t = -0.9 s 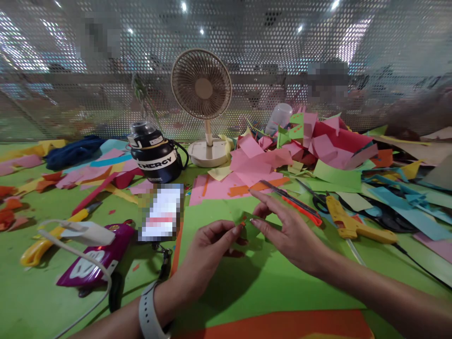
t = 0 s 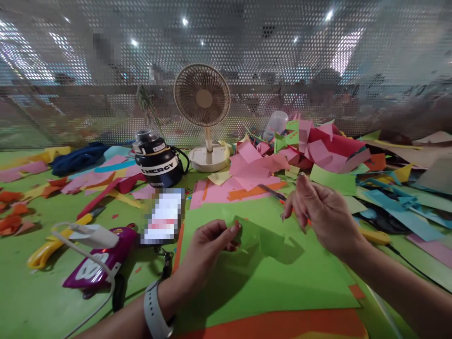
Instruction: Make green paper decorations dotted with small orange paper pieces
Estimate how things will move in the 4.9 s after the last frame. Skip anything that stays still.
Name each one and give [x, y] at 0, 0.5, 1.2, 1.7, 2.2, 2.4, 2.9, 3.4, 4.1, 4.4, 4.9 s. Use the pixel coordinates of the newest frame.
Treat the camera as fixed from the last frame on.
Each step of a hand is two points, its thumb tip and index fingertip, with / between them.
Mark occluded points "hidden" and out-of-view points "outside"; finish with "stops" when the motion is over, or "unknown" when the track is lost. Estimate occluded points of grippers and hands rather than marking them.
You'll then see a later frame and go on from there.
green paper cutout with orange dots: [258, 237] [249, 233] [254, 225] [229, 197] [220, 186] [225, 193] [227, 198] [238, 201] stops
yellow hot glue gun: [373, 236] [373, 236] [373, 236] [373, 236] [373, 236] [348, 220] [288, 205] [260, 216] [265, 219] stops
left hand: [242, 228]/[235, 240] [218, 212]/[226, 216] [246, 236]/[244, 238] [222, 213]/[221, 212] [214, 204]/[212, 204] [221, 209]/[219, 208] [224, 212]/[228, 212] [232, 217]/[235, 218] stops
right hand: [295, 179]/[298, 214] [253, 229]/[248, 224] [261, 210]/[250, 211] [306, 176]/[299, 171] [367, 240]/[342, 218] [367, 229]/[350, 213] [301, 214]/[295, 216] [268, 238]/[261, 234] stops

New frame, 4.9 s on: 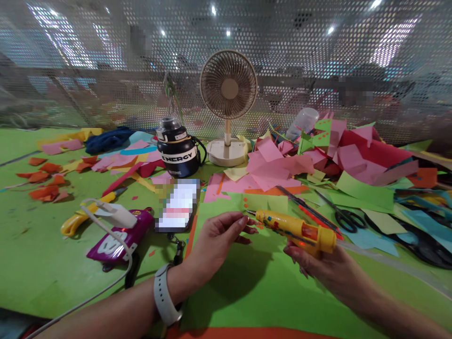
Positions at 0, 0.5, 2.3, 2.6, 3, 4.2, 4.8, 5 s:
green paper cutout with orange dots: [260, 203] [259, 203] [252, 201] [244, 187] [241, 184] [238, 193] [244, 202] [240, 195]
yellow hot glue gun: [297, 232] [297, 232] [358, 240] [368, 236] [369, 245] stops
left hand: [252, 221]/[255, 222] [252, 221]/[254, 222] [245, 214]/[248, 215] [239, 209]/[241, 207] [234, 200]/[235, 199] [238, 206]/[238, 206] [248, 216]/[248, 216] [241, 211]/[242, 211]
right hand: [285, 248]/[277, 241] [284, 249]/[277, 240] [336, 241]/[334, 228] [379, 251]/[368, 231] [388, 245]/[372, 227] [279, 219]/[263, 201] [266, 224]/[251, 200] [270, 220]/[256, 198]

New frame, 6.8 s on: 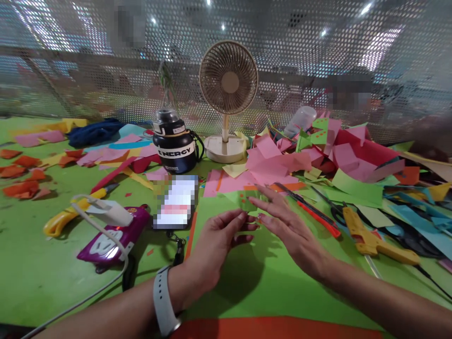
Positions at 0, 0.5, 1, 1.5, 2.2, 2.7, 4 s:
green paper cutout with orange dots: [249, 202] [249, 205] [250, 204] [259, 209] stops
left hand: [254, 216]/[253, 215] [254, 218]/[255, 215] [253, 217]/[256, 215] [260, 222]/[261, 223] [256, 218]/[258, 221] [258, 218]/[258, 221] [257, 217]/[255, 223]
right hand: [261, 217]/[248, 200] [254, 228]/[244, 204] [257, 224]/[245, 203] [267, 205]/[255, 191] [268, 205]/[259, 190] stops

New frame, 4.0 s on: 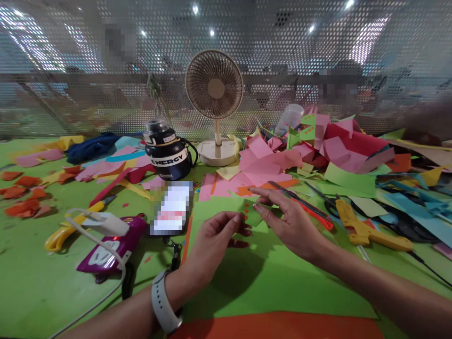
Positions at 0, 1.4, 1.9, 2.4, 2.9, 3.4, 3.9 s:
left hand: [246, 216]/[246, 222] [248, 220]/[244, 223] [251, 221]/[247, 228] [250, 222]/[247, 230] [244, 218]/[244, 229] [244, 216]/[239, 234] [241, 213]/[242, 220]

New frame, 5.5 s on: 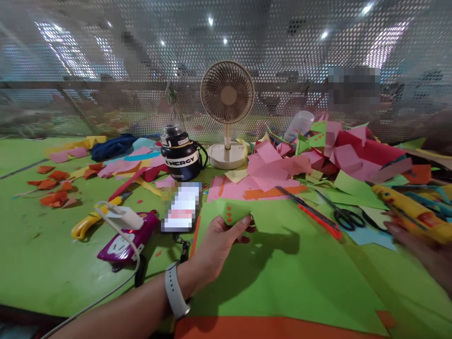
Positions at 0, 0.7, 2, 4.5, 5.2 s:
green paper cutout with orange dots: [242, 213] [246, 215] [247, 216] [236, 208] [229, 203]
yellow hot glue gun: hidden [312, 225] [308, 230] hidden [368, 240]
left hand: [253, 218]/[253, 221] [252, 218]/[253, 218] [254, 220]/[256, 219] [242, 210]/[242, 210] [235, 202]/[232, 202]

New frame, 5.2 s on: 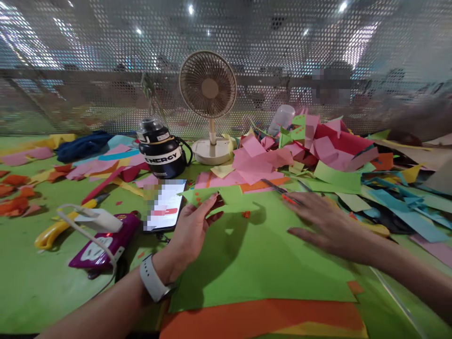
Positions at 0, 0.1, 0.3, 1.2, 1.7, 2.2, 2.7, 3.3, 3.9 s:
green paper cutout with orange dots: [213, 197] [214, 198] [215, 197] [215, 198] [217, 199] [217, 200] [220, 202] [221, 203] [216, 198]
left hand: [219, 196]/[216, 196] [219, 196]/[216, 195] [220, 196]/[219, 196] [222, 197]/[222, 197] [222, 198]/[222, 198] [223, 198]/[222, 201] [225, 201]/[225, 204] [228, 203]/[226, 206] [221, 198]/[221, 198]
right hand: [294, 230]/[282, 202] [269, 242]/[260, 207] [251, 246]/[246, 214] [261, 214]/[251, 202] [249, 239]/[247, 214] [271, 200]/[257, 196] [263, 196]/[256, 194] [259, 195]/[254, 195] [260, 244]/[253, 220]

